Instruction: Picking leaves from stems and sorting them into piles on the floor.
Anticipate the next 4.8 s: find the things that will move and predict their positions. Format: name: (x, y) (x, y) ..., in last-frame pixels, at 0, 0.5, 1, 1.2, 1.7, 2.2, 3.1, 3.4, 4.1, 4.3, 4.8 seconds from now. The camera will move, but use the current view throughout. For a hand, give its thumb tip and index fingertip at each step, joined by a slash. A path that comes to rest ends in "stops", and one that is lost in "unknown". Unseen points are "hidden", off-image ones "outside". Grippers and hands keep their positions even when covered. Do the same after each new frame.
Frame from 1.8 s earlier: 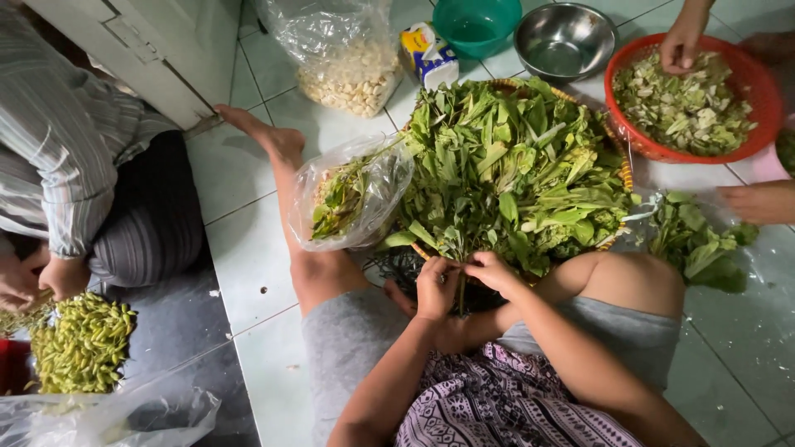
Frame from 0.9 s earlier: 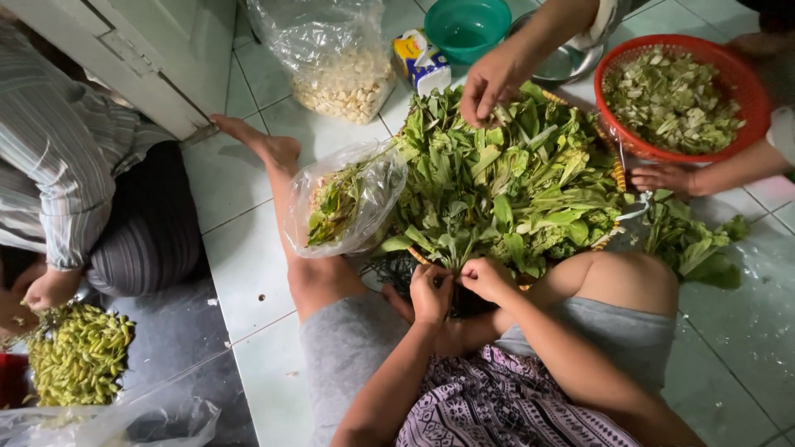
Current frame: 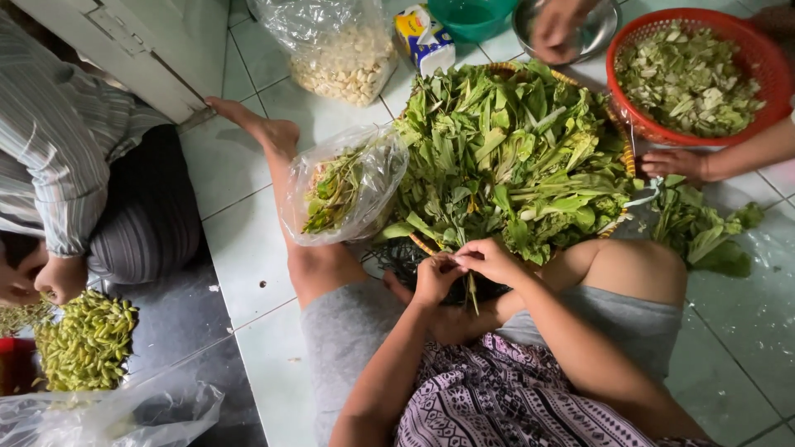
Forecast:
left hand: (466, 270)/(460, 267) (464, 264)/(459, 259) (458, 259)/(455, 255) (456, 257)/(452, 254) (455, 256)/(454, 253) (450, 254)/(450, 253) (455, 256)/(453, 255) (459, 258)/(457, 256) (457, 257)/(457, 256) (460, 261)/(459, 260) (457, 254)/(455, 254)
right hand: (458, 260)/(454, 258) (461, 255)/(460, 251) (460, 264)/(458, 255) (461, 260)/(457, 255) (462, 257)/(457, 242) (460, 262)/(461, 256) (461, 264)/(464, 262) (463, 265)/(466, 265) (465, 265)/(464, 252) (469, 268)/(469, 266) (461, 256)/(466, 259)

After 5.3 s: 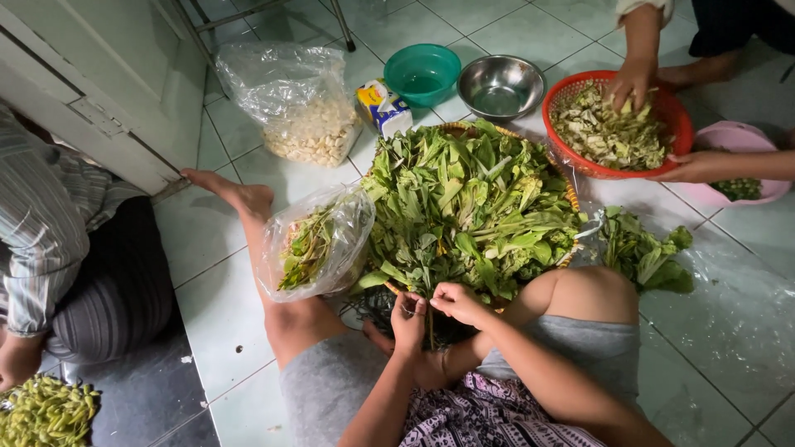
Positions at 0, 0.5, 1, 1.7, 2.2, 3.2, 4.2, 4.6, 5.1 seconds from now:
left hand: (423, 297)/(421, 298) (422, 302)/(418, 296) (426, 299)/(428, 302) (427, 307)/(427, 301) (429, 307)/(430, 305) (432, 304)/(431, 303) (427, 303)/(427, 302) (432, 311)/(432, 307) (427, 310)/(426, 307)

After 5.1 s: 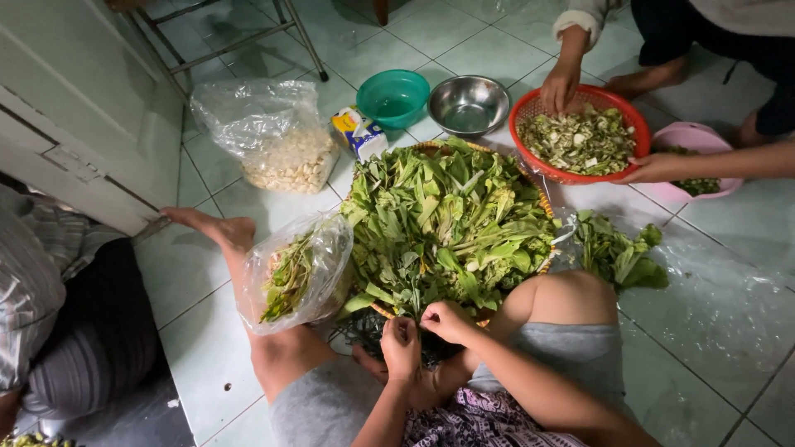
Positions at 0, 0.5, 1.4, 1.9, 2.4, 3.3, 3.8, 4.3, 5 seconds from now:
bunch of dark green leafy stems: (414, 297) (414, 296) (421, 293) (665, 234) (608, 303) stops
thin green sprig with small leaves: hidden hidden hidden (423, 297) (423, 297) (412, 297) (405, 288) (404, 293) (404, 298)
left hand: (412, 327)/(411, 324) (409, 325)/(411, 324) (421, 328)/(421, 323) (382, 328)/(380, 320) (376, 326)/(373, 321) (406, 317)/(404, 312) (411, 312)/(409, 308) (417, 319)/(412, 316) (417, 321)/(411, 317)
right hand: (424, 325)/(426, 325) (423, 322)/(427, 318) (426, 318)/(427, 313) (656, 261)/(657, 255) (561, 264)/(566, 248) (426, 312)/(426, 310) (418, 313)/(418, 303) stops

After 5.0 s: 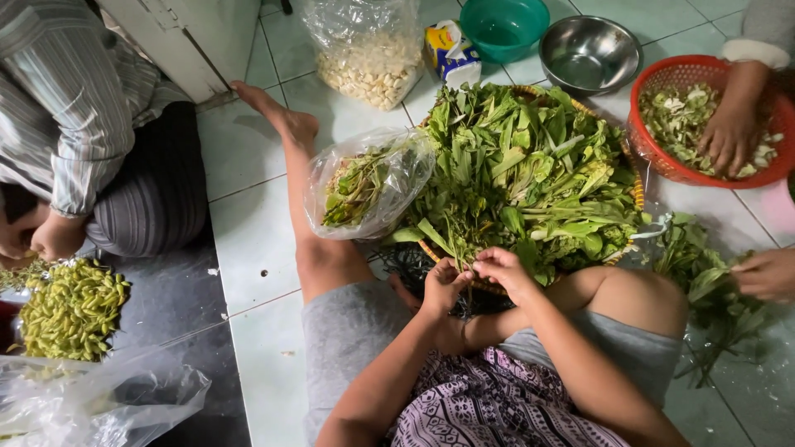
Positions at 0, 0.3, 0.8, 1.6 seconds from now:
right hand: (472, 263)/(476, 257) (470, 264)/(474, 262) (484, 248)/(486, 248) (482, 249)/(476, 233)

